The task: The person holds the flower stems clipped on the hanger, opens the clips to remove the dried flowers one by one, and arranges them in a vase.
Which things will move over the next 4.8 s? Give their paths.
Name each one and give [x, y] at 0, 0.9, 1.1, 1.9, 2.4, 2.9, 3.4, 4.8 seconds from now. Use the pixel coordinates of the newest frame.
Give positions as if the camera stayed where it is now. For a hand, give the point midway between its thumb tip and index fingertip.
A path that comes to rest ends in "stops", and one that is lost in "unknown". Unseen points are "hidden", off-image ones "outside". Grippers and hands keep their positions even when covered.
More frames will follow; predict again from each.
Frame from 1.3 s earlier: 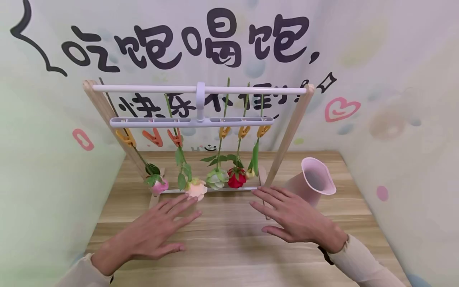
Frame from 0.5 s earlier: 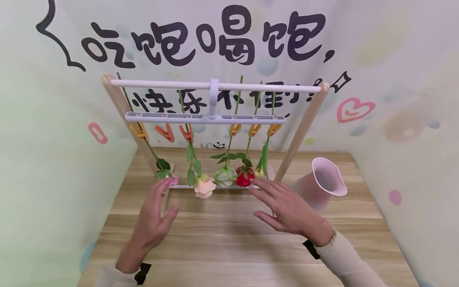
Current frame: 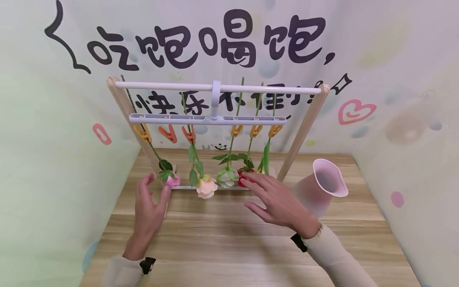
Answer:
pink rose: [166, 168] [164, 168] [164, 168] [164, 168] [164, 169] [166, 176] [169, 183] hidden
left hand: [160, 180] [164, 165] [164, 164] [164, 165] [166, 168] [168, 169] [167, 171] [168, 174]
right hand: [242, 193] [218, 177] [211, 173] [187, 160] [174, 152] [158, 145] [153, 143] [145, 138]

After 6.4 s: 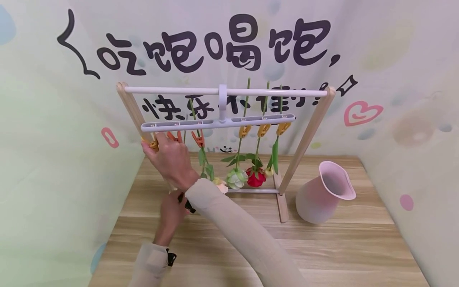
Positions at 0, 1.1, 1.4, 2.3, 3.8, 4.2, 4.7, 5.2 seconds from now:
pink rose: hidden [190, 210] [192, 210] [201, 212] [211, 222] [213, 224] stops
yellow clothespin: [153, 144] [153, 162] stops
left hand: [186, 195] [191, 200] [192, 202] [200, 213] [209, 227] stops
right hand: [149, 144] [153, 154] [159, 162] [212, 186] [227, 206] [223, 209] [224, 216] [227, 218]

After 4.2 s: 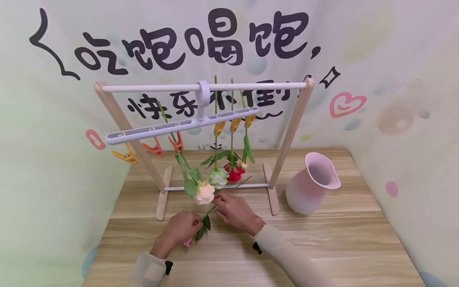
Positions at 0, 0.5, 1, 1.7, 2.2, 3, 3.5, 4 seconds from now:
pink rose: [203, 221] [204, 221] [204, 222] [214, 217] [224, 212] [232, 211] [238, 210] [246, 203]
left hand: [199, 226] [199, 228] [200, 227] [199, 201] [188, 183] [197, 170] stops
right hand: [213, 206] [214, 212] [217, 215] [230, 214] [240, 210] [248, 210] [254, 209] [262, 206]

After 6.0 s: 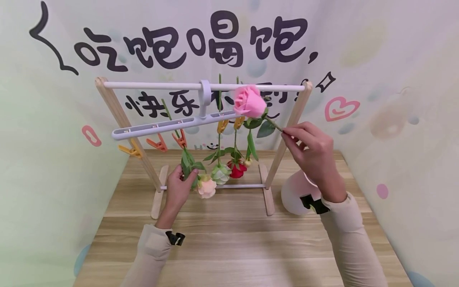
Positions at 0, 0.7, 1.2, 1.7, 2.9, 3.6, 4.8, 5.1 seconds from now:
pink rose: [265, 119] [293, 128] [301, 141] [305, 153] [311, 163] stops
right hand: [281, 135] [301, 144] [306, 156] [306, 167] [319, 162] [293, 144] [200, 140] [186, 140]

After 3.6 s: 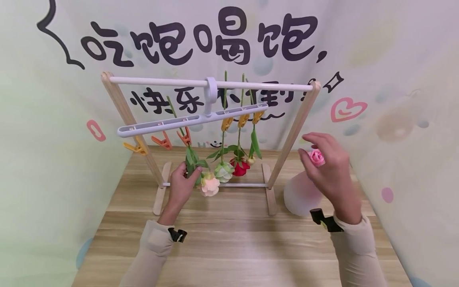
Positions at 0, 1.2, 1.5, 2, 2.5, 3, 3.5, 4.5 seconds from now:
peach rose: [196, 167] [197, 166] [196, 166] [195, 167] [194, 169] [193, 169] [192, 177] [194, 189]
left hand: [199, 165] [200, 168] [199, 167] [199, 167] [199, 167] [198, 169] [195, 178] [197, 193]
right hand: [300, 144] [205, 138] [191, 138] [181, 136] stops

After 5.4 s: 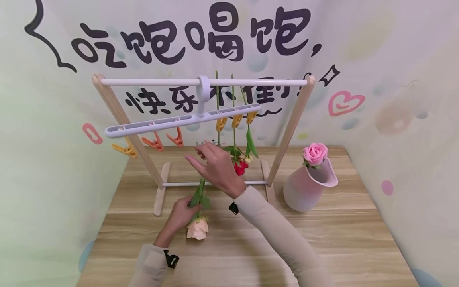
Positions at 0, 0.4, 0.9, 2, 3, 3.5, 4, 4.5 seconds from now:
peach rose: [199, 199] [197, 200] [195, 201] [199, 207] [203, 220] [207, 221] [212, 217] [217, 210]
left hand: [200, 205] [197, 206] [195, 207] [197, 213] [200, 216] [199, 209] [198, 195] [200, 186]
right hand: [191, 155] [198, 173] [199, 193] [204, 200] [210, 208] [214, 212] [221, 209] [226, 204]

